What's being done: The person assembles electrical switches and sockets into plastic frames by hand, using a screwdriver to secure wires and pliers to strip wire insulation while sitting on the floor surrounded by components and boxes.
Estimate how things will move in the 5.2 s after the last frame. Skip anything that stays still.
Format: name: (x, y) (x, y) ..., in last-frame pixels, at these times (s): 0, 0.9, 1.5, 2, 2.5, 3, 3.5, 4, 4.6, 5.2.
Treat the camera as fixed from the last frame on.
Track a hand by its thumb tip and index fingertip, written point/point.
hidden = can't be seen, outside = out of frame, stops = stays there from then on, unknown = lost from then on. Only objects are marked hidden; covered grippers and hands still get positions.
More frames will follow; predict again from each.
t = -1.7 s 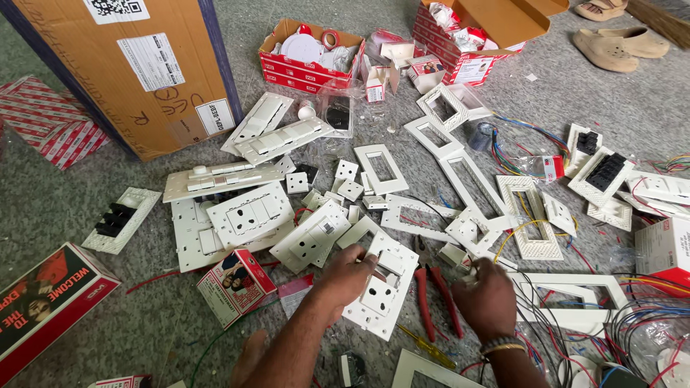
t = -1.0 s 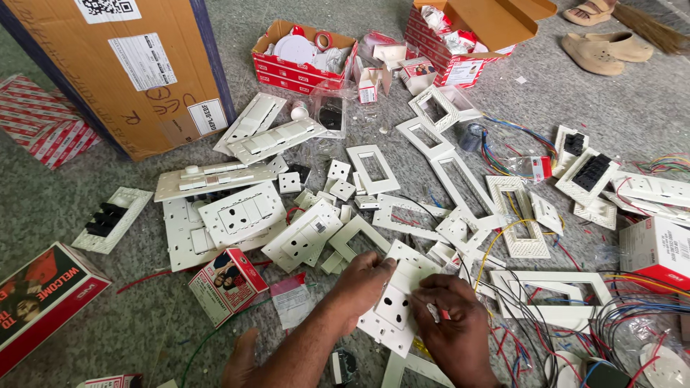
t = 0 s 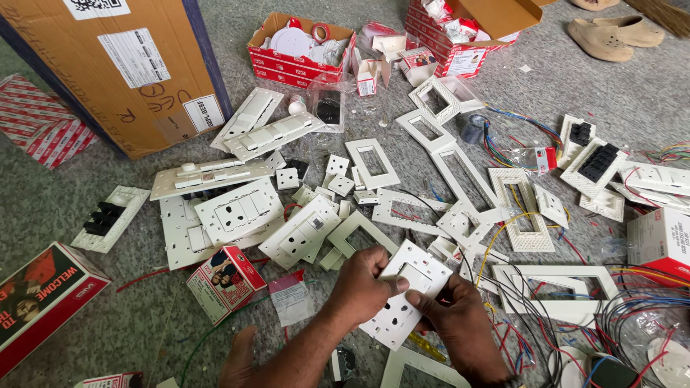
white switch and socket plate with black back modules: (405, 295) (379, 259) (370, 289) (372, 300) stops
red-handled pliers: (421, 274) (421, 274) (421, 274) (421, 274) (421, 274) (421, 274) (421, 274) (421, 274) (414, 284) (435, 284)
red wire: (164, 269) (164, 269) (164, 269) (164, 269) (164, 269) (164, 269) (164, 269) (164, 269) (164, 269) (177, 276)
small red and white carton: (225, 283) (225, 283) (225, 283) (225, 283) (225, 283) (225, 283) (225, 283) (225, 283) (234, 296) (217, 285)
white socket plate with grey indicator: (301, 232) (301, 232) (301, 232) (301, 232) (301, 232) (301, 232) (301, 232) (301, 232) (294, 237) (309, 212)
left hand: (405, 282)/(379, 278) (358, 243)/(360, 254) (354, 273)/(343, 257) (347, 263)/(336, 248) (330, 264)/(319, 246) (334, 266)/(321, 246) (293, 282)/(291, 280) (322, 312)/(310, 301) (262, 263)/(252, 255) (272, 258)/(274, 260)
right hand: (412, 295)/(417, 292) (404, 285)/(415, 285) (419, 334)/(421, 330) (434, 332)/(437, 329) (509, 286)/(542, 280) (481, 301)/(486, 307) (472, 290)/(479, 294) (477, 307)/(487, 304) (420, 314)/(430, 292) (429, 311)/(431, 308)

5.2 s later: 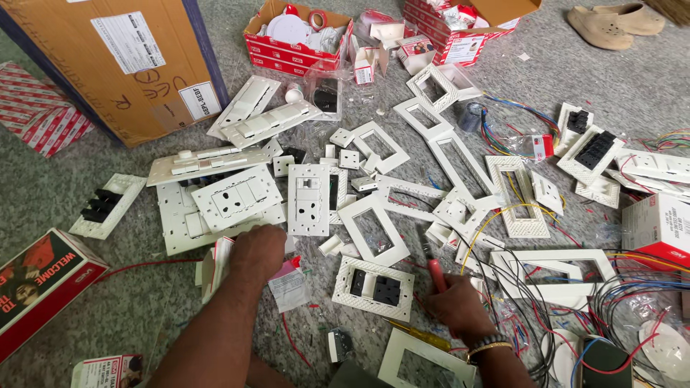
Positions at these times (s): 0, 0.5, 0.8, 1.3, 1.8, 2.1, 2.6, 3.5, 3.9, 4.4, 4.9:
red-handled pliers: (434, 269) (432, 263) (439, 260) (419, 269) (403, 273) (399, 272) (403, 279) (431, 268) (430, 252) stops
red wire: (178, 261) (179, 257) (173, 260) (260, 265) (289, 270) (294, 275) (289, 269) (276, 288) (394, 275) (397, 277) (262, 320)
small red and white carton: (218, 269) (209, 266) (196, 275) (211, 293) stops
left hand: (272, 246)/(275, 247) (256, 239)/(259, 239) (243, 245)/(244, 247) (339, 221)/(341, 223) (379, 240)/(375, 240) (378, 242)/(372, 244) (376, 247)/(368, 249) (382, 252)/(376, 257) (384, 274)/(386, 287) (391, 288)/(381, 284) (391, 285)/(375, 287)
right hand: (428, 299)/(431, 296) (418, 291)/(415, 286) (429, 290)/(422, 283) (414, 308)/(401, 288) (400, 324)/(382, 285) (398, 316)/(393, 305) (399, 323)/(389, 306) (426, 282)/(429, 274) (403, 279)/(397, 280) (413, 276)/(413, 284) (409, 285)/(404, 278)

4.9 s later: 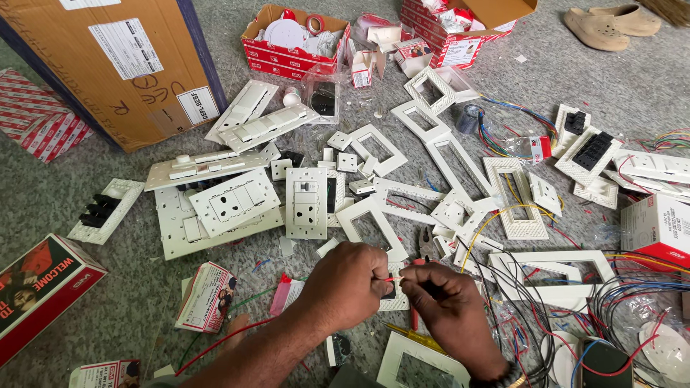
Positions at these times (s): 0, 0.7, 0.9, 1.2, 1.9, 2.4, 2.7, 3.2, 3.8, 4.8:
white switch and socket plate with black back modules: (383, 293) (383, 293) (383, 293) (383, 293) (383, 293) (356, 273) (375, 253) hidden hidden hidden
yellow screwdriver: (415, 336) (415, 336) (415, 336) (415, 336) (417, 334) (413, 284) (445, 246) (439, 252) (456, 249) (467, 250)
red wire: (259, 323) (232, 347) (403, 279) (257, 323) (264, 297) (258, 301) (298, 320) (325, 328) (339, 324) (344, 319)
left hand: (388, 287)/(372, 289) (396, 291)/(386, 293) (401, 286)/(386, 289) (400, 289)/(385, 292) (361, 283)/(343, 263) (352, 289)/(328, 238) (367, 269)/(366, 228) (370, 287)/(371, 245) (380, 284)/(380, 237) (382, 285)/(385, 240)
right hand: (406, 287)/(401, 280) (410, 278)/(410, 282) (427, 271)/(413, 272) (417, 275)/(407, 278) (433, 316)/(435, 318) (420, 295)/(425, 294) (461, 247)/(467, 223) (447, 252)/(458, 217) (475, 251)/(480, 218) (484, 244)/(480, 216)

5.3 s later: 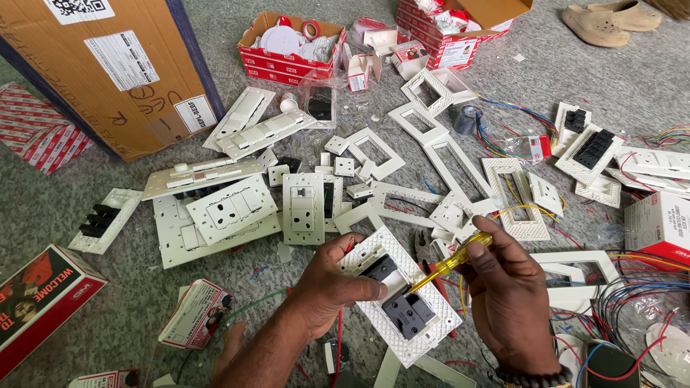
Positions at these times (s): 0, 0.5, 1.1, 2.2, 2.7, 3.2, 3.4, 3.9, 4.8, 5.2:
white switch and socket plate with black back modules: (400, 294) (401, 294) (399, 294) (397, 285) (424, 242) (427, 239) (425, 242) (419, 244) (404, 257) (391, 258)
yellow screwdriver: (452, 262) (451, 262) (448, 260) (452, 354) (466, 336) (468, 334) (467, 337) hidden hidden hidden
red wire: (341, 329) (342, 329) (340, 329) (342, 326) (359, 253) (369, 262) (346, 282) (276, 345) (380, 273) (345, 332)
left hand: (376, 293)/(382, 248) (379, 292)/(384, 250) (377, 292)/(382, 250) (376, 275)/(377, 233) (366, 260)/(361, 230) (368, 273)/(370, 252) (374, 266)/(375, 250) (386, 273)/(389, 271) (383, 272)/(367, 259) (372, 260)/(374, 248)
right hand: (478, 249)/(473, 220) (480, 247)/(473, 219) (479, 254)/(475, 223) (446, 294)/(407, 293) (439, 266)/(424, 244) (443, 265)/(429, 244) (442, 267)/(428, 245) (432, 278)/(424, 248) (413, 292)/(410, 253) (415, 290)/(403, 258)

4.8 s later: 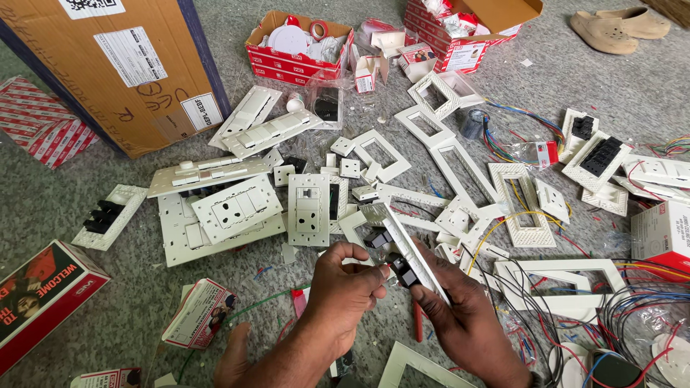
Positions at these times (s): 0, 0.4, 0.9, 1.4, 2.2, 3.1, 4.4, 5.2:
white switch and socket plate with black back modules: (408, 257) (394, 257) (391, 261) (395, 267) (394, 267) (394, 271) (365, 279) (370, 271)
yellow screwdriver: hidden hidden (511, 261) (472, 257) (459, 260) (456, 258) (393, 303) (392, 299)
red wire: (383, 272) (346, 330) (335, 326) (343, 329) (346, 331) (345, 333) (349, 339) (356, 334)
left hand: (386, 270)/(370, 258) (376, 259)/(378, 247) (382, 266)/(382, 228) (390, 257)/(389, 235) (391, 258)/(387, 234) (389, 260)/(385, 237) (371, 276)/(363, 222) (375, 273)/(364, 218)
right hand: (416, 292)/(413, 253) (418, 290)/(406, 258) (496, 268)/(506, 225) (484, 264)/(504, 235) (496, 257)/(497, 226) (492, 258)/(492, 234) (393, 316)/(405, 318) (397, 308)/(402, 317)

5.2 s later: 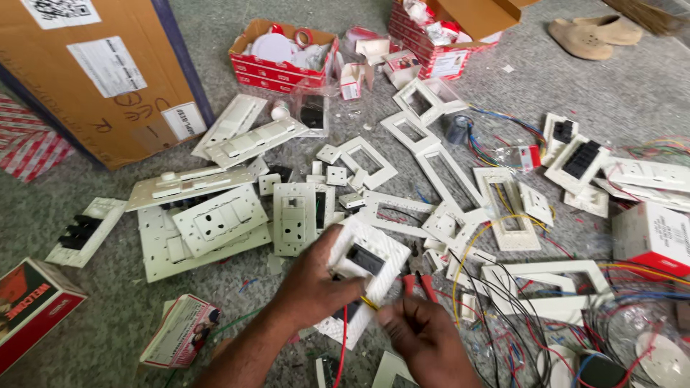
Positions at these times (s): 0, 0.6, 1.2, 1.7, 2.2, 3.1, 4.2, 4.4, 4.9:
white switch and socket plate with black back modules: (357, 280) (371, 272) (335, 264) (340, 255) (342, 254) (373, 291) (319, 302) stops
red-handled pliers: (418, 278) (418, 278) (418, 278) (418, 278) (418, 278) (418, 278) (418, 278) (405, 283) (397, 290)
yellow screwdriver: (377, 308) (391, 307) (397, 313) (399, 329) (401, 353) stops
red wire: (344, 345) (346, 343) (342, 339) (343, 333) (384, 324) (394, 258) (403, 259) (383, 248) (365, 230)
left hand: (361, 282)/(351, 227) (364, 279)/(360, 231) (341, 260)/(336, 231) (337, 242)/(329, 222) (338, 236)/(330, 219) (384, 281)/(362, 244) (375, 279)/(377, 277) (360, 268)/(361, 269) (342, 249)/(342, 249)
right hand: (385, 317)/(391, 326) (385, 317)/(389, 326) (401, 316)/(420, 334) (370, 314)/(371, 282) (390, 301)/(372, 281) (406, 284)/(397, 280) (396, 284)/(391, 284) (397, 325)/(415, 301) (413, 336)/(399, 315)

